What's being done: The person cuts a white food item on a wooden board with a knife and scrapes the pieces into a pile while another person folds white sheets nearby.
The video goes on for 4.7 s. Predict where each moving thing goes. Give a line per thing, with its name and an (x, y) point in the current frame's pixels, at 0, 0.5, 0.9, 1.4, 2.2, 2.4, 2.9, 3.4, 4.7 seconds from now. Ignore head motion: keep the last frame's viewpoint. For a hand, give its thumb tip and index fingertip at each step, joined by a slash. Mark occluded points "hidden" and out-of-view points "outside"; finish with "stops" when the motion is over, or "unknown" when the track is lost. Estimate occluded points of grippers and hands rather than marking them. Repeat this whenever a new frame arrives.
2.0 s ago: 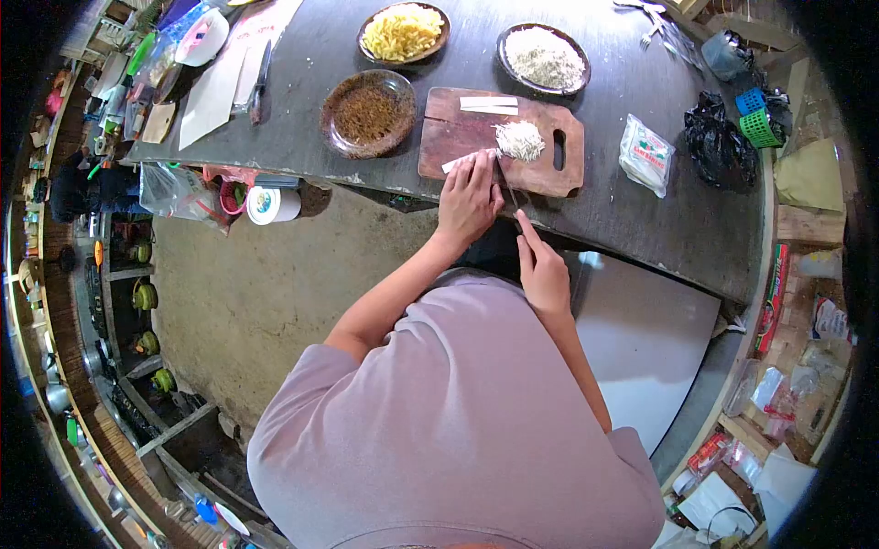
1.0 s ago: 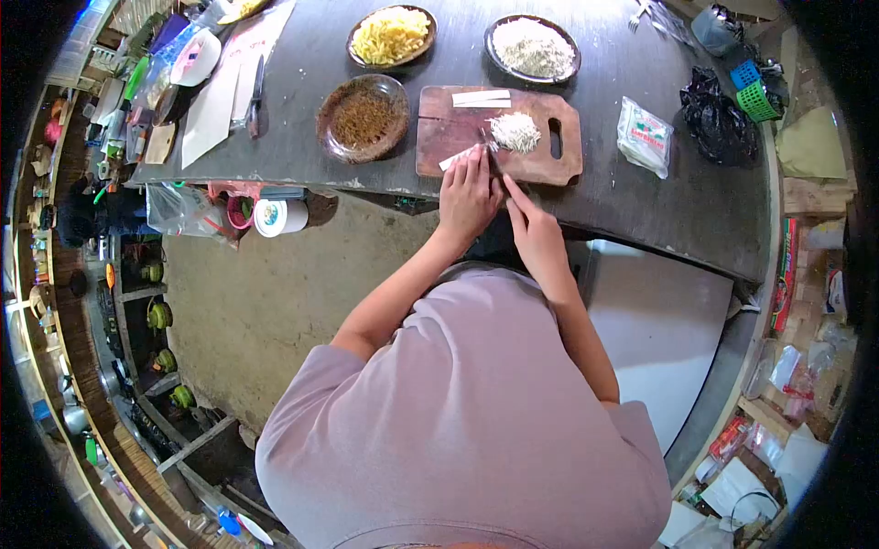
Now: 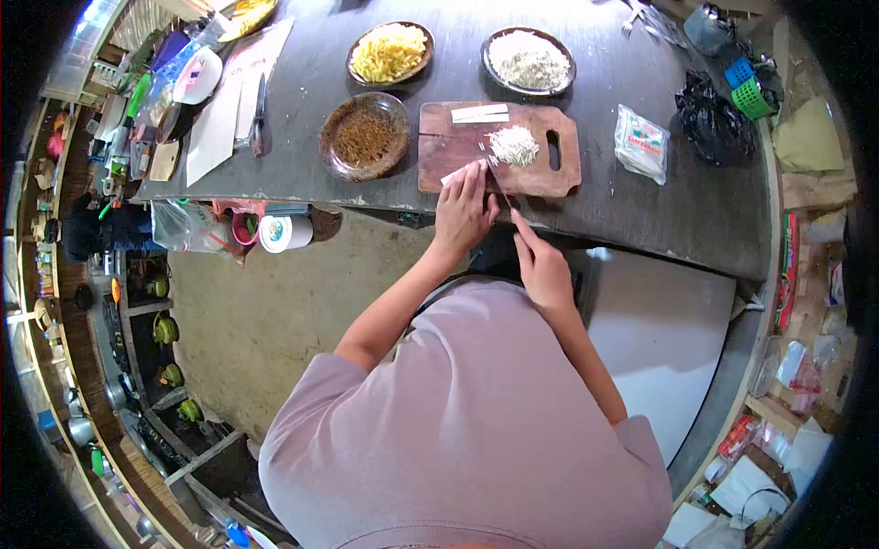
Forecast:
kitchen knife: (505, 198) (512, 206) (508, 207) (502, 196) (500, 197) (497, 197) (506, 205) (490, 182) (503, 207)
right hand: (515, 236)/(515, 206) (522, 243)/(521, 215) (517, 240)/(515, 212) (511, 231)/(509, 203) (510, 230)/(507, 203) (509, 231)/(508, 204) (516, 238)/(514, 212) (500, 218)/(498, 191) (514, 242)/(511, 217)

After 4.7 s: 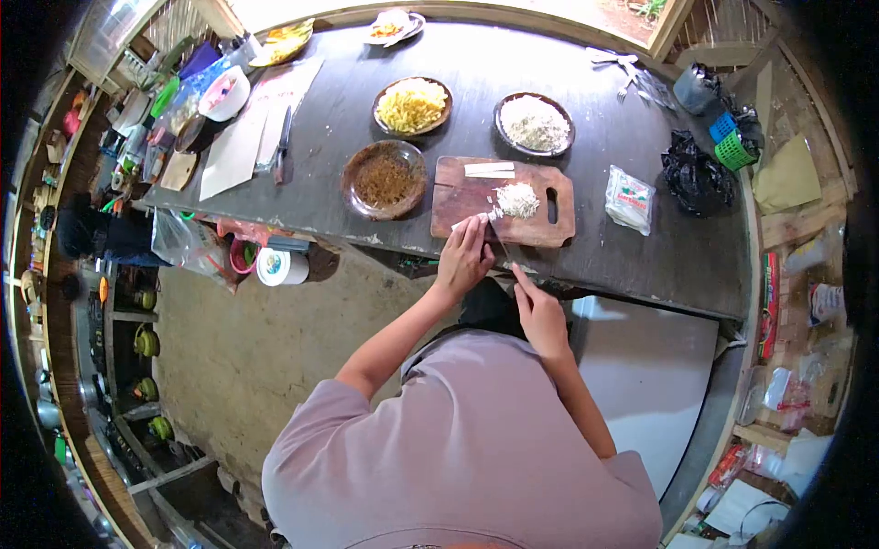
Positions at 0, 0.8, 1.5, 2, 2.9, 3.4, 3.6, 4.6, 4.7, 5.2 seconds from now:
kitchen knife: (507, 253) (498, 242) (498, 243) (499, 247) (498, 247) (492, 235) (507, 253) (494, 236) (508, 252) (506, 250)
right hand: (515, 285)/(513, 262) (508, 273)/(505, 249) (508, 271)/(506, 246) (509, 277)/(507, 252) (508, 277)/(505, 253) (505, 264)/(499, 240) (520, 281)/(513, 256) (510, 264)/(501, 240) (525, 281)/(516, 257) (521, 279)/(513, 255)

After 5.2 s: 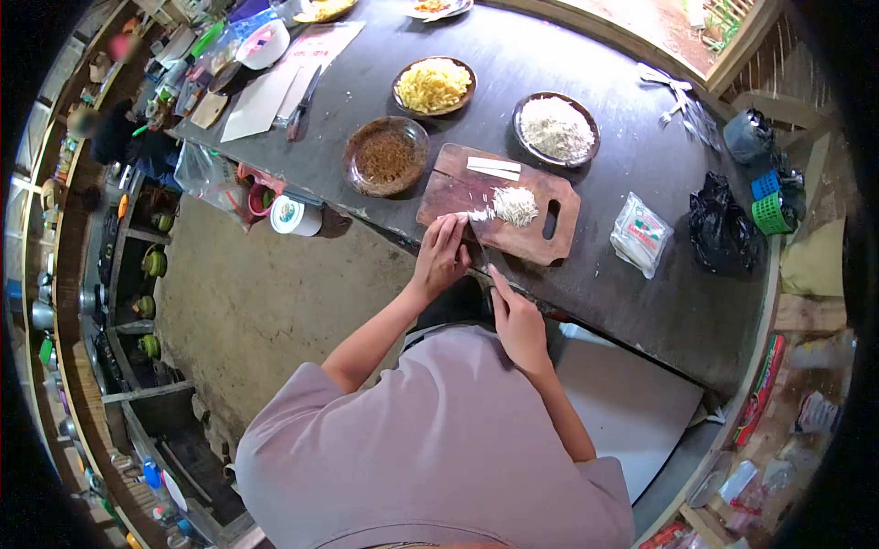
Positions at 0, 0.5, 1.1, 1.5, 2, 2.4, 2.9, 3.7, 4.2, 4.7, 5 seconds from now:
kitchen knife: (485, 255) (474, 238) (479, 250) (478, 248) (485, 259) (485, 259) (485, 260) (484, 259) (481, 257) stops
right hand: (493, 289)/(491, 263) (483, 270)/(482, 242) (490, 283)/(488, 257) (488, 281)/(486, 255) (492, 288)/(491, 261) (495, 290)/(492, 265) (493, 295)/(491, 269) (492, 294)/(491, 267) (487, 293)/(486, 264) (484, 290)/(483, 261) (483, 287)/(483, 258)

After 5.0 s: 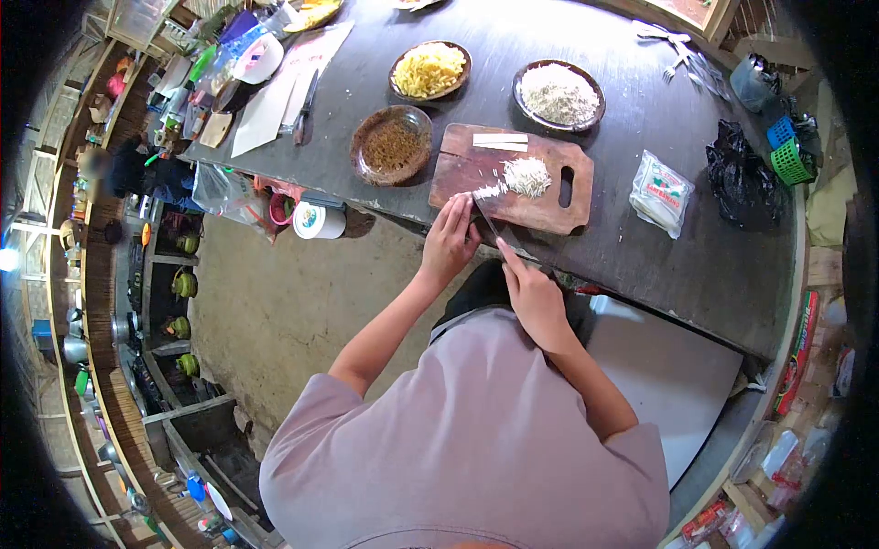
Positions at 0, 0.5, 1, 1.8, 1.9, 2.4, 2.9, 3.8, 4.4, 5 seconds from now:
kitchen knife: (493, 229) (495, 233) (491, 231) (491, 231) (487, 225) (476, 215) (474, 213) (476, 217) (489, 230) (473, 214)
right hand: (503, 264)/(499, 233) (505, 267)/(500, 237) (503, 267)/(498, 238) (500, 262)/(496, 232) (498, 260)/(494, 230) (488, 247)/(483, 218) (486, 247)/(482, 217) (489, 251)/(484, 221) (500, 265)/(494, 235) (486, 246)/(480, 218)

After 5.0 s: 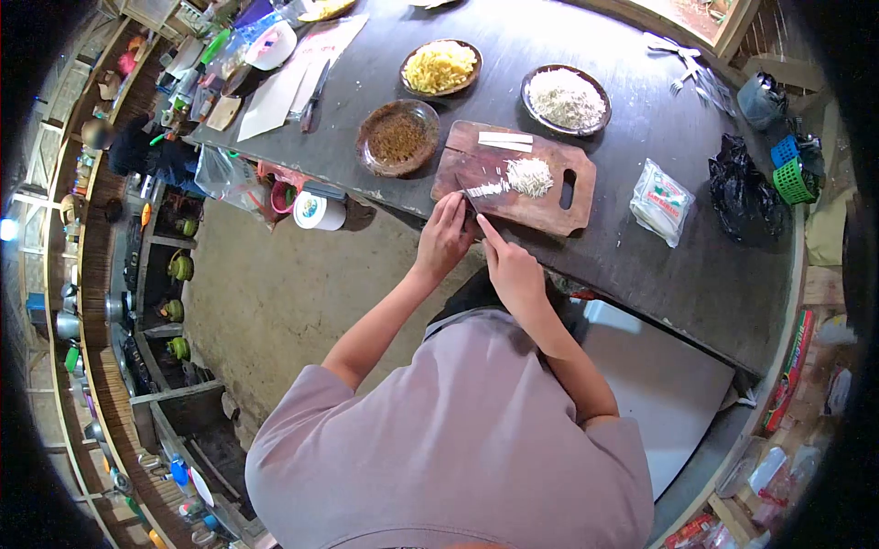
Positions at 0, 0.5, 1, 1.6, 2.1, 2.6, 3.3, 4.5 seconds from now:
kitchen knife: (474, 210) (480, 217) (491, 231) (477, 214) (471, 212) (473, 219) (468, 216) (466, 211)
right hand: (486, 242)/(481, 214) (490, 249)/(486, 220) (501, 263)/(496, 234) (491, 246)/(484, 219) (483, 241)/(478, 216) stops

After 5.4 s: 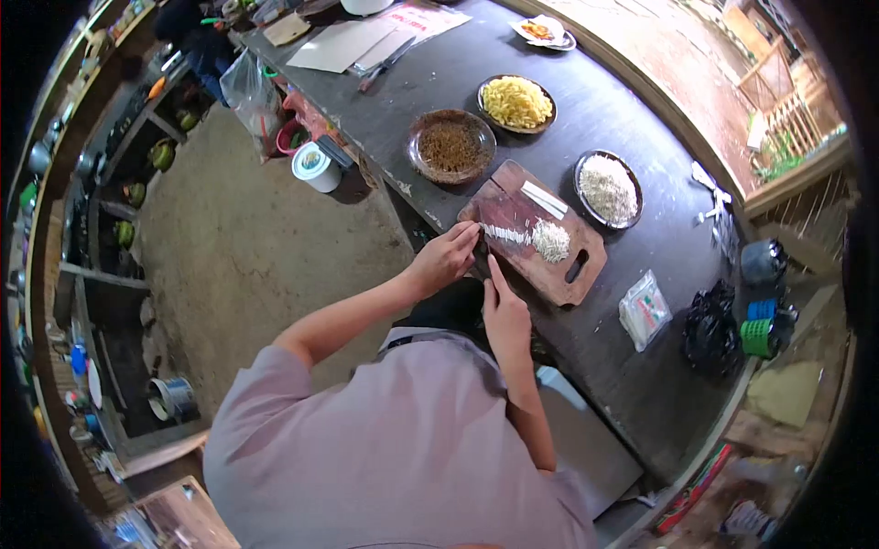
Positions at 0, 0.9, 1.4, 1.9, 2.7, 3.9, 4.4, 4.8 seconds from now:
kitchen knife: (488, 247) (496, 271) (498, 278) (494, 263) (491, 259) (508, 266) (528, 270) (530, 285)
bunch of cut white slivers: (507, 233) (507, 233) (507, 233) (507, 233) (507, 233) (515, 236) (525, 231) (524, 232)
left hand: (470, 255)/(479, 229) (470, 248)/(482, 228) (468, 249)/(482, 229) (468, 249)/(479, 230) (467, 250)/(477, 231) (480, 249)/(490, 228) (504, 246)/(512, 230) (503, 242)/(513, 228)
right hand: (492, 285)/(495, 259) (495, 305)/(501, 278) (498, 309)/(501, 282) (495, 296)/(498, 269) (494, 290)/(495, 264) (509, 297)/(512, 274) (526, 303)/(532, 282) (528, 316)/(537, 293)

